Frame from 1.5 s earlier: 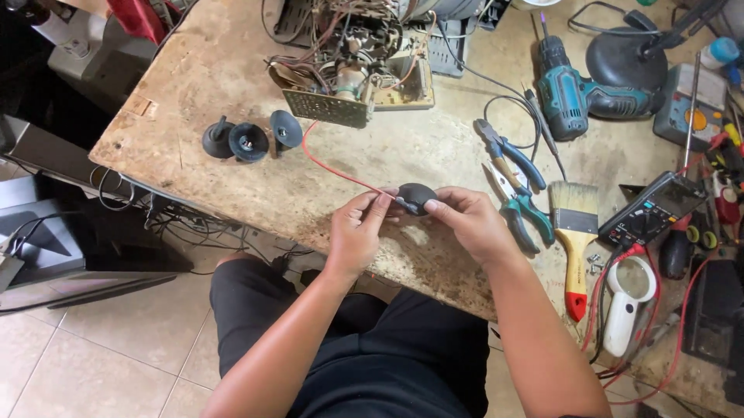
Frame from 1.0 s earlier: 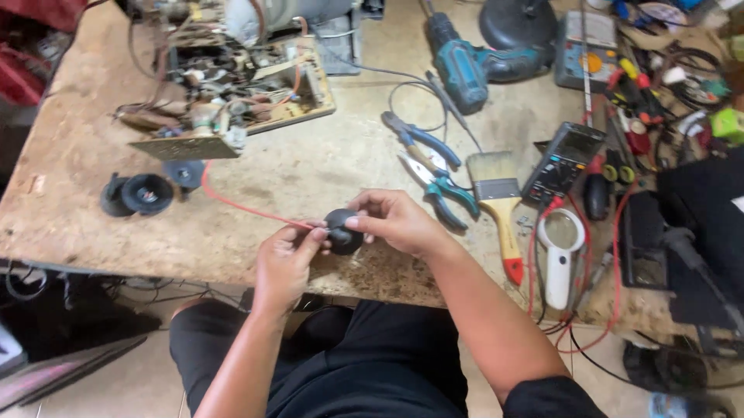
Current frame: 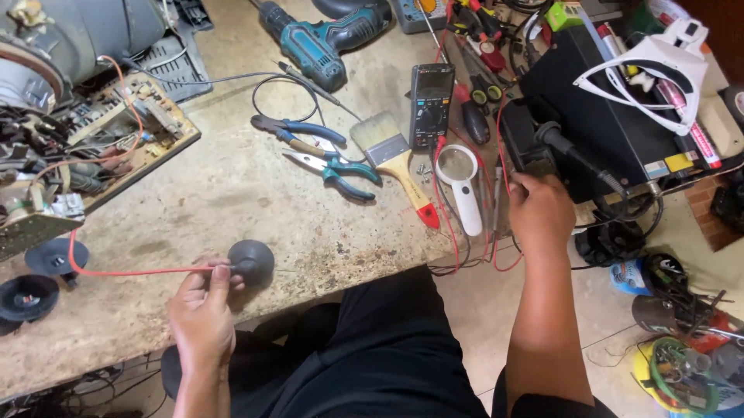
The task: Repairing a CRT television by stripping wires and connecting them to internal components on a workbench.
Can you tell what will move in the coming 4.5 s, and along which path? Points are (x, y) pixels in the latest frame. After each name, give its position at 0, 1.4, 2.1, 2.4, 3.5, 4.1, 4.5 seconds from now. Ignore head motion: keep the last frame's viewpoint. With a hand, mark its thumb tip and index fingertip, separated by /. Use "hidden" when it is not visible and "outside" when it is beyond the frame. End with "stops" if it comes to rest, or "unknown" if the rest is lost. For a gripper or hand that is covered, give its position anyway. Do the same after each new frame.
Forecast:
black rubber anode cap on red wire: (250, 262) (229, 332) (213, 353) (222, 346) (212, 340) (220, 329) (221, 330)
left hand: (223, 267)/(229, 264) (215, 328)/(219, 320) (204, 348)/(205, 339) (214, 347)/(210, 339) (200, 342)/(186, 339) (199, 344)/(198, 336) (200, 342)/(202, 339)
right hand: (518, 187)/(513, 176) (540, 193)/(542, 189) (290, 284)/(285, 269) (213, 321)/(201, 308) (204, 340)/(197, 334) (210, 309)/(205, 306) (211, 307)/(208, 304)

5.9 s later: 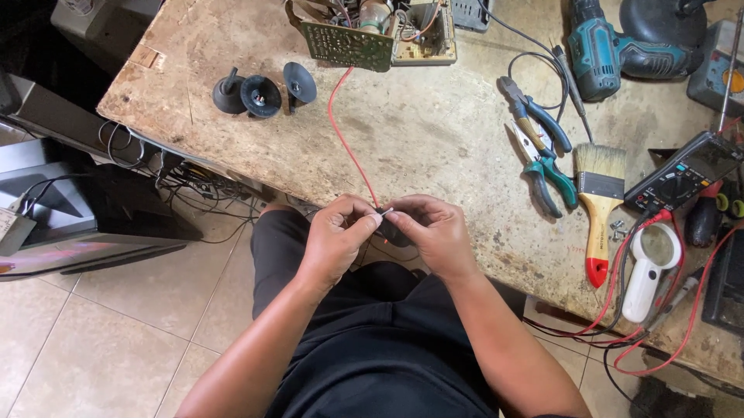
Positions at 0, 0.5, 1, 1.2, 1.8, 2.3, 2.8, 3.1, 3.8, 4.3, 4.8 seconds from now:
black rubber anode cap on red wire: (394, 229) (394, 229) (393, 228) (394, 228) (384, 233) (379, 233) (376, 235) (370, 228) (379, 218) stops
left hand: (376, 220)/(377, 217) (378, 219)/(378, 214) (383, 220)/(381, 212) (384, 220)/(368, 204) (391, 220)/(378, 205) (376, 216)/(370, 201) (381, 219)/(372, 197) (365, 210)/(360, 192) (377, 217)/(374, 189) (387, 213)/(384, 195) (389, 211)/(382, 202)
right hand: (384, 215)/(390, 201) (388, 216)/(388, 207) (388, 215)/(388, 207) (386, 212)/(385, 206) (389, 213)/(387, 207) (384, 212)/(383, 212) (383, 214)/(383, 215) (404, 200)/(403, 201) (380, 204)/(384, 200) (392, 205)/(392, 200) (398, 208)/(393, 209)

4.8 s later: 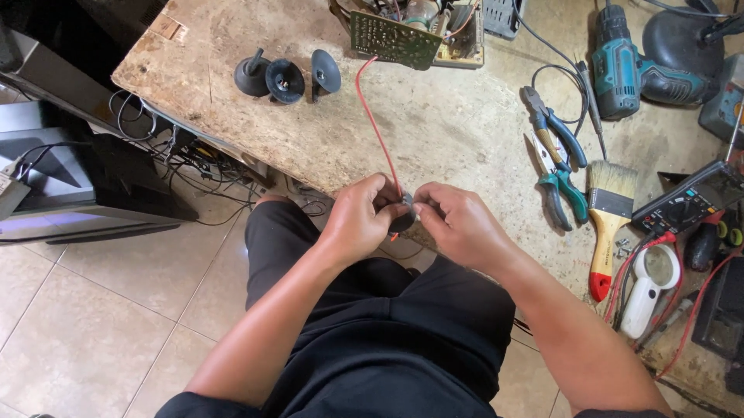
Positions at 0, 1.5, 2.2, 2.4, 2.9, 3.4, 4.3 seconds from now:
black rubber anode cap on red wire: (401, 216) (407, 215) (413, 209) (412, 214) (410, 209) (421, 215) (428, 209)
thin white zip tie: (414, 211) (422, 204) (427, 190) (429, 199) (439, 201) (456, 214) hidden
blue-handled cutting pliers: (550, 123) (550, 123) (550, 123) (550, 123) (550, 123) (550, 123) (490, 229)
left hand: (409, 210)/(402, 201) (420, 204)/(409, 197) (419, 190)/(420, 188) (422, 191)/(422, 189) (418, 186)/(420, 185) (432, 194)/(435, 183) (431, 172)/(426, 178)
right hand: (419, 208)/(413, 209) (432, 204)/(423, 206) (443, 187)/(437, 184) (443, 198)/(436, 199) (465, 201)/(473, 177) (560, 170)/(570, 159) (484, 241)/(488, 263)

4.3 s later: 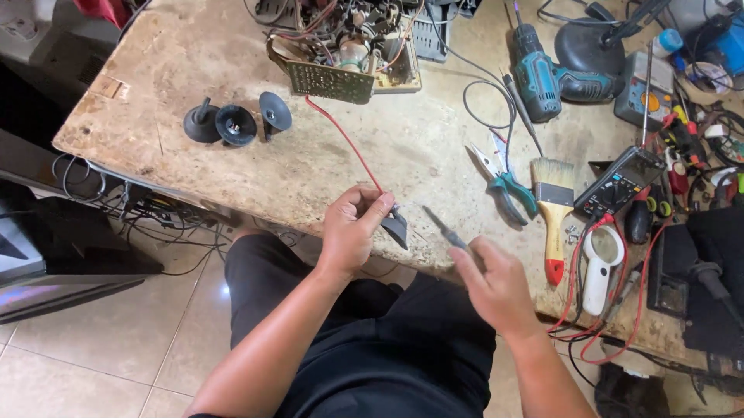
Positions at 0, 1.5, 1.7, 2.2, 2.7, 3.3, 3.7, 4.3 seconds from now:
black rubber anode cap on red wire: (394, 228) (383, 225) (337, 215) (347, 220) (361, 237) (321, 229) (257, 224) outside
blue-handled cutting pliers: (453, 238) (491, 215) (482, 214) (486, 220) (494, 224) (483, 221) (489, 225) (499, 230)
left hand: (391, 193)/(387, 199) (376, 222)/(374, 214) (317, 216)/(309, 199) (281, 204)/(286, 188) (289, 213)/(297, 199) (273, 211)/(308, 183) (268, 187)/(272, 174) outside
right hand: (450, 250)/(458, 269) (482, 237)/(496, 242) (470, 240)/(491, 239) (480, 232)/(495, 230) (485, 232)/(503, 234) (480, 234)/(498, 222) (475, 151)/(482, 149) (431, 219)/(435, 212)

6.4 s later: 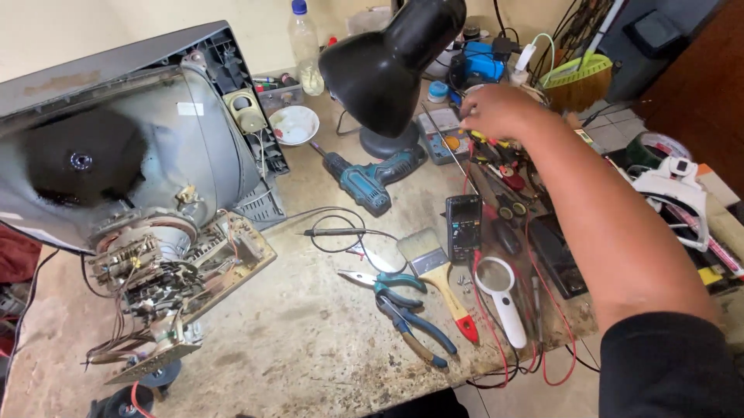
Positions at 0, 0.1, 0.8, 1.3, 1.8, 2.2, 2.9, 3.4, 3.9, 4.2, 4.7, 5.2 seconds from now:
small white jar of grease: (437, 96) (437, 96) (441, 115) (445, 133) outside outside (315, 390) (337, 384) (332, 383) (334, 382) (335, 378) (341, 379)
round blue jar lid: (438, 89) (438, 89) (446, 104) (454, 119) outside outside (346, 333) stops
black digital multimeter: (464, 228) (464, 228) (464, 228) (464, 228) (464, 228) (464, 228) (464, 228) (464, 228) (436, 212) (453, 220) stops
right hand: (463, 123)/(463, 119) (475, 111)/(476, 108) (384, 48)/(377, 40) (450, 131)/(452, 117) outside outside/(343, 405) (371, 346)/(347, 333) (466, 260)/(497, 224) (425, 223)/(449, 181) (453, 207)/(473, 185) (535, 196)/(528, 198) (538, 191)/(527, 185)

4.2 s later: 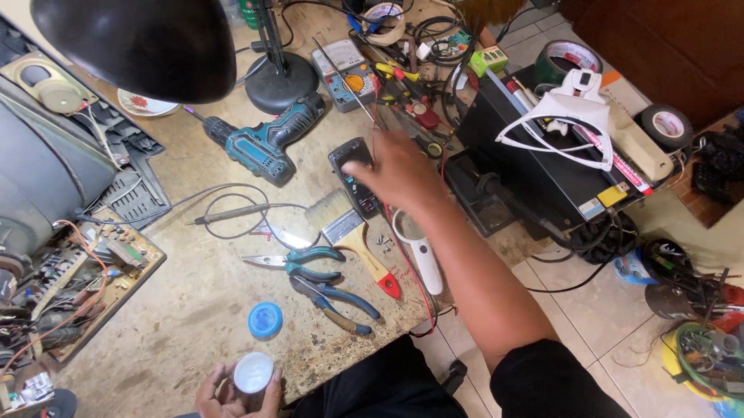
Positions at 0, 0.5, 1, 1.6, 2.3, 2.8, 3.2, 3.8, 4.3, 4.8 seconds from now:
small white jar of grease: (253, 373) (255, 368) (258, 369) (262, 371) (256, 374) (257, 376) (258, 378) (267, 374) (253, 375) (229, 379)
small dark applicator stick: hidden hidden hidden (356, 211) (275, 348) (261, 372) (263, 366) (267, 372) (278, 373) (252, 398)
left hand: (280, 372)/(217, 368) (279, 372)/(225, 365) (282, 373)/(229, 365) (283, 379)/(235, 364) (274, 378)/(229, 368) (275, 378)/(238, 374) (271, 380)/(238, 375) (279, 380)/(251, 373) (268, 379)/(234, 374) outside
right hand: (344, 165)/(370, 132) (447, 132)/(442, 134) (443, 128)/(433, 122) (363, 214)/(352, 214) (279, 347)/(273, 343) (269, 371)/(265, 367) (272, 368)/(269, 361) (274, 376)/(272, 368) (283, 370)/(280, 368) (259, 396)/(256, 393)

